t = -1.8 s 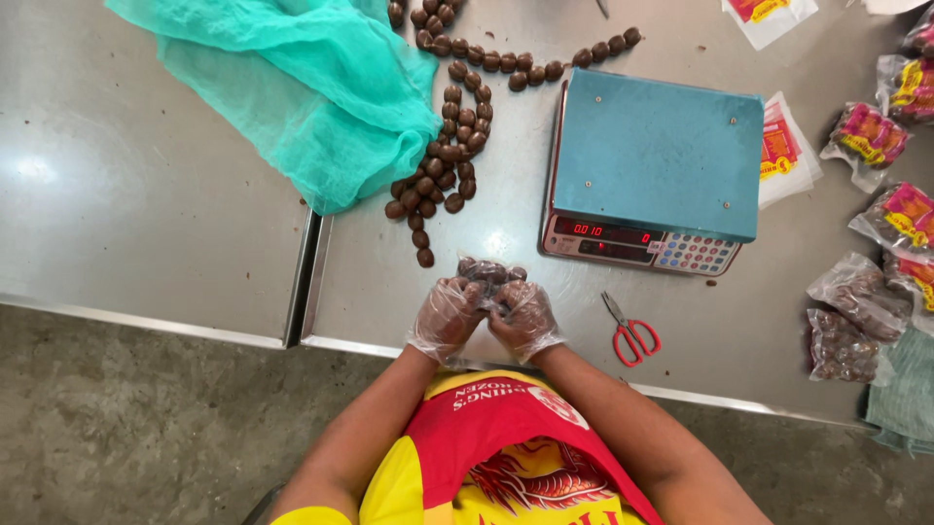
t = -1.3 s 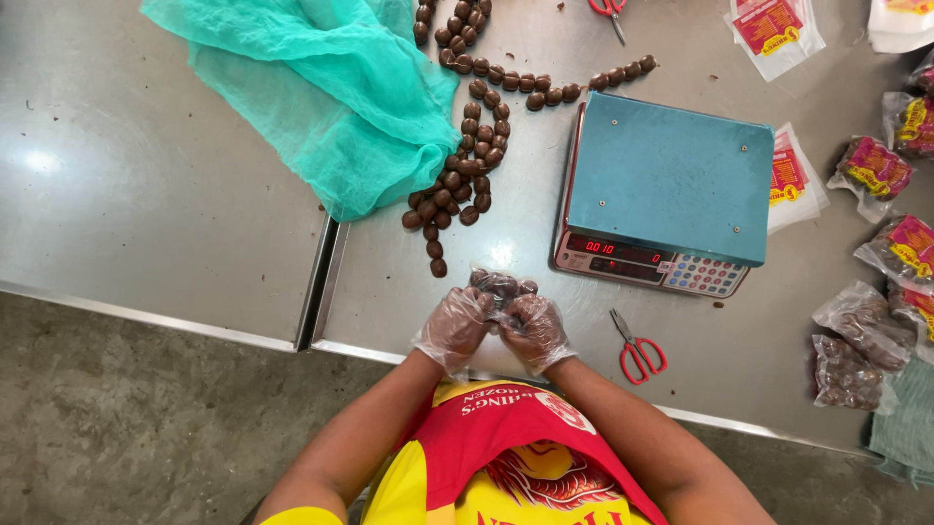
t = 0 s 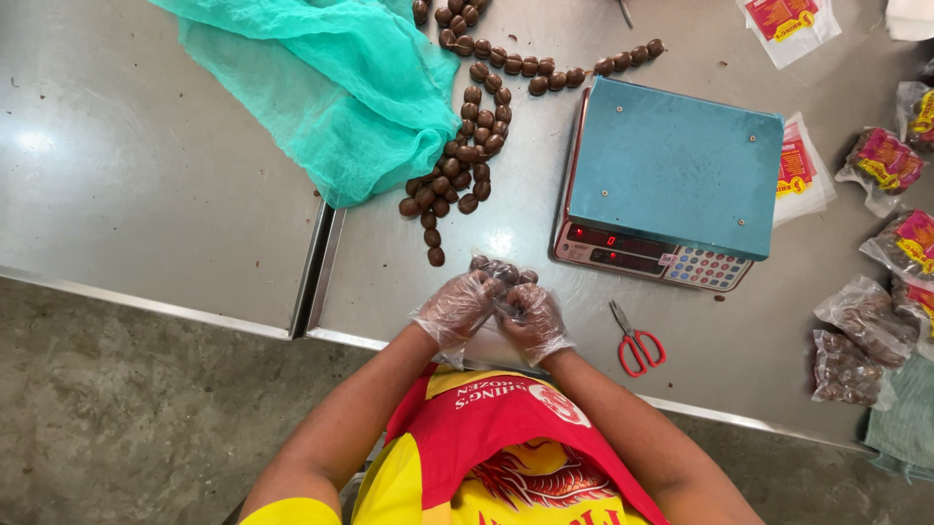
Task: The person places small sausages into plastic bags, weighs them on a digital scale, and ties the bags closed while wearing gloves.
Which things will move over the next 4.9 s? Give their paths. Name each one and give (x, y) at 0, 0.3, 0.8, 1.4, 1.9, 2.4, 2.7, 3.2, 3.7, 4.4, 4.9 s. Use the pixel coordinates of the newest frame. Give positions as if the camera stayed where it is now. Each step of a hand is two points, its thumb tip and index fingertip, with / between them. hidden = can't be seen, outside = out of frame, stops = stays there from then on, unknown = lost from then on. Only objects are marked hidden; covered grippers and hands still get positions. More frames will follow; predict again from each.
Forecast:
left hand: (490, 304)/(497, 293) (494, 300)/(487, 288) (494, 290)/(488, 284) (501, 296)/(491, 278) (491, 274)/(490, 272) (491, 288)/(499, 274) (494, 279)/(494, 270) (494, 278)/(500, 271) (479, 307)/(478, 304) (455, 318)/(494, 284) (463, 312)/(504, 279)
right hand: (495, 309)/(509, 309) (497, 307)/(510, 307) (497, 314)/(506, 313) (497, 305)/(506, 291) (498, 305)/(502, 296) (495, 305)/(506, 297) (502, 306)/(505, 300) (509, 308)/(510, 307) (513, 316)/(513, 316) (517, 327)/(519, 316) (516, 328)/(521, 315)

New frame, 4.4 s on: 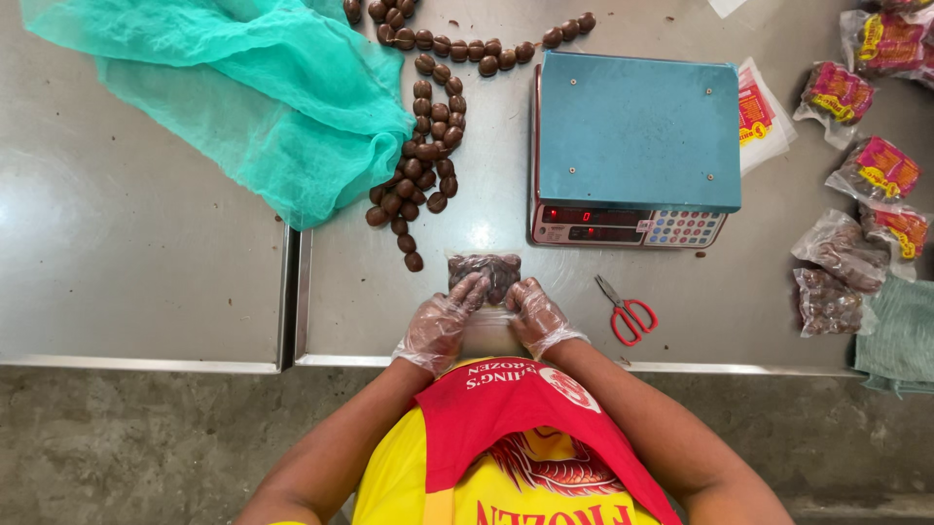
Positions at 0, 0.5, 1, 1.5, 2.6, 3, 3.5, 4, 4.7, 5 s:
filled sausage bag with red and yellow label: (485, 277) (485, 278) (487, 276) (491, 287) (614, 122) (617, 123) (628, 123) (550, 312) (666, 331) (815, 216)
left hand: (449, 321)/(482, 281) (456, 313)/(491, 273) (457, 306)/(469, 298) (469, 283)/(480, 269) (459, 329)/(463, 323) (460, 328)/(466, 322) (472, 325)/(476, 317) (535, 295)/(538, 263) (608, 300)/(607, 285) (571, 311)/(559, 308)
right hand: (513, 318)/(513, 307) (512, 319)/(514, 306) (524, 300)/(515, 293) (488, 319)/(507, 275) (715, 125)/(723, 135) (644, 152)/(654, 166) (666, 130)/(661, 132) (587, 287)/(591, 293) (699, 303)/(704, 303) (850, 191)/(855, 195)

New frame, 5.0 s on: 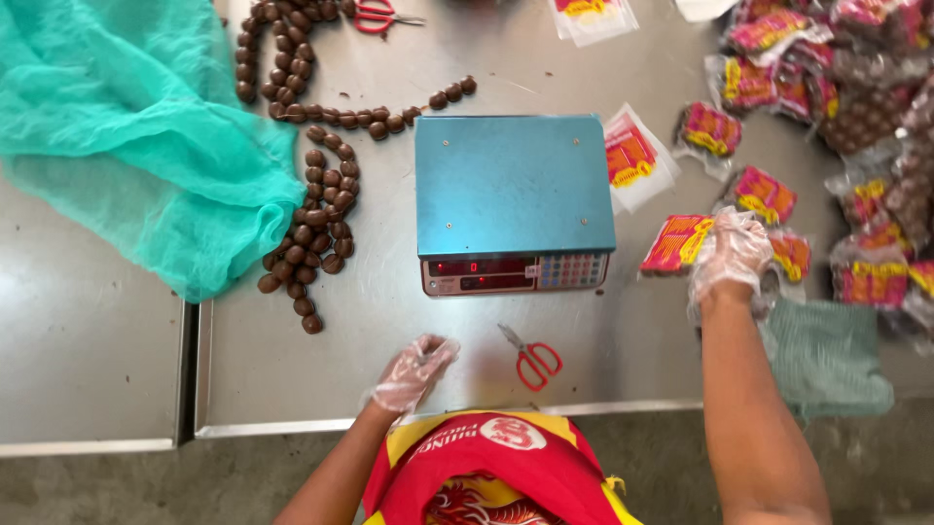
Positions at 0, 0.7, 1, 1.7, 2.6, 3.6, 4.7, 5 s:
filled sausage bag with red and yellow label: (682, 244) (602, 86) stops
string of small brown sausages: (336, 172) (336, 172) (336, 172) (294, 191) (386, 320) (393, 344) (368, 341) (363, 342)
left hand: (455, 352)/(450, 349) (439, 388)/(434, 380) (345, 280)/(332, 259) (290, 199)/(295, 191) (375, 349)/(366, 322) (359, 374)/(353, 342) (355, 377)/(345, 363) (352, 384)/(346, 366)
right hand: (718, 216)/(721, 220) (636, 142)/(638, 157) (622, 279)/(630, 284) (438, 376)/(444, 375) (372, 332)/(384, 303) (413, 347)/(400, 323) (368, 381)/(377, 360) (387, 380)/(387, 346)

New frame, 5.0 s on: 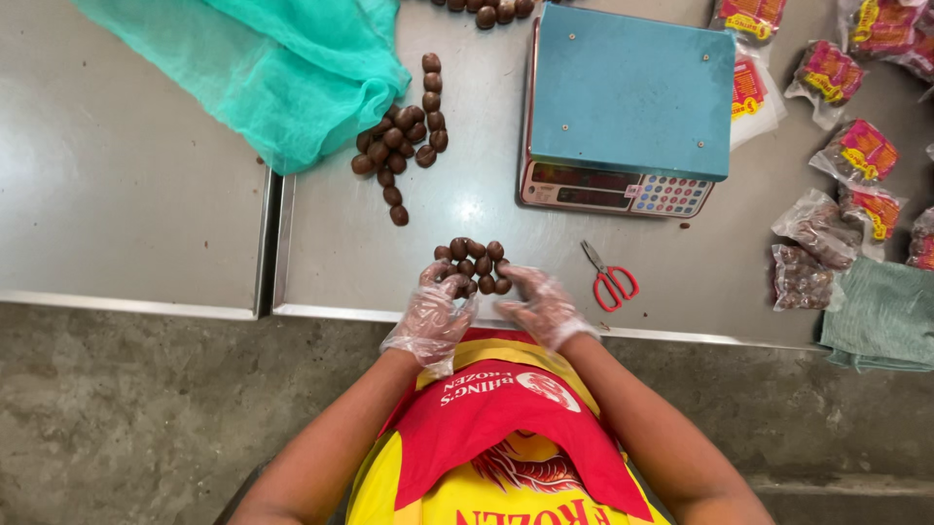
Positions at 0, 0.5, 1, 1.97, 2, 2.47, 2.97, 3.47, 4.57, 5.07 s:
red-handled scissors: (606, 276) (598, 315) (558, 257) (502, 86) (502, 86) (499, 89) (491, 214) (610, 285) (641, 299) (641, 299)
string of small brown sausages: (473, 265) (480, 289) stops
single small brown sausage: (524, 7) (524, 7) (524, 7) (483, 40) (483, 39) (479, 46) (419, 85) (457, 265) hidden hidden
clear plastic bag with red and yellow label: (752, 92) (752, 92) (752, 92) (752, 92) (752, 92) (752, 92) (752, 92) (752, 92) (738, 120) (797, 128)
left hand: (473, 304)/(466, 286) (437, 257)/(449, 249) (475, 65)/(483, 58) (472, 27)/(477, 34) (473, 25)/(477, 35) (472, 41)/(474, 44) (407, 84)/(417, 86) (459, 277)/(464, 261) (491, 309)/(491, 317) (607, 302)/(592, 294)
right hand: (503, 306)/(504, 272) (604, 324)/(606, 297) (543, 259)/(543, 244) (490, 68)/(486, 84) (489, 68)/(486, 83) (487, 70)/(486, 79) (479, 207)/(471, 192) (607, 293)/(618, 271) (706, 166)/(721, 153) (814, 158)/(814, 163)

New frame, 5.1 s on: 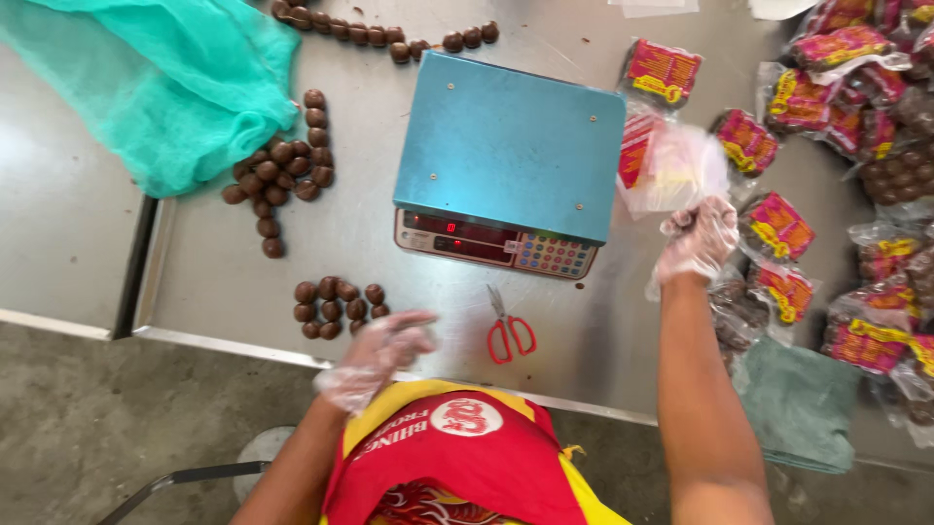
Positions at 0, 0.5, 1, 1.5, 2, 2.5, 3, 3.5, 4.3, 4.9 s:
clear plastic bag with red and yellow label: (683, 168) (539, 285) (428, 305) (347, 249) (330, 261) (328, 258) (302, 241) (291, 263) (291, 361) (286, 267)
left hand: (428, 331)/(434, 321) (557, 341)/(536, 325) (416, 294)/(415, 288) (326, 262)/(325, 250) (322, 290)/(320, 277) (306, 282)/(305, 267) (289, 265)/(281, 262) (283, 277)/(281, 271) (304, 346)/(297, 358) (320, 313)/(309, 287)
right hand: (706, 201)/(706, 206) (565, 305)/(563, 302) (436, 309)/(455, 276) (385, 292)/(387, 290) (370, 296)/(371, 300) (368, 300)/(365, 307) (365, 274)/(359, 271) (363, 270)/(365, 274) (353, 344)/(348, 348) (322, 282)/(329, 288)

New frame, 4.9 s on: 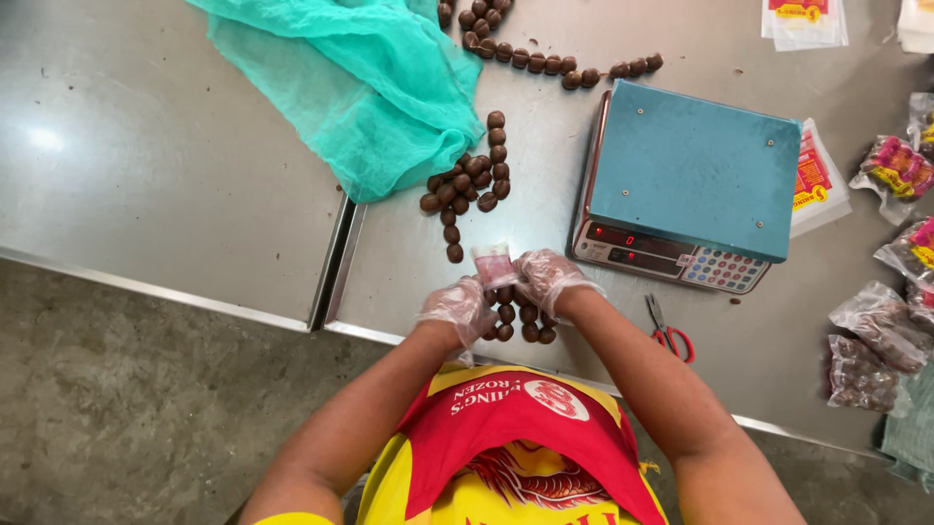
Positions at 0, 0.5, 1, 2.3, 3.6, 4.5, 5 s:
clear plastic bag with red and yellow label: (495, 267) (504, 271) (508, 269) (513, 274) (522, 277) (509, 280) (509, 281)
left hand: (499, 313)/(479, 289) (492, 291)/(476, 287) (483, 288)/(486, 283) (511, 303)/(502, 268) (499, 337)/(520, 300) (504, 335)/(514, 304) (485, 331)/(517, 308)
right hand: (514, 283)/(515, 288) (524, 309)/(517, 306) (526, 287)/(520, 293) (514, 311)/(519, 306) (522, 344)/(530, 300) (523, 330)/(527, 300) (522, 320)/(523, 312)

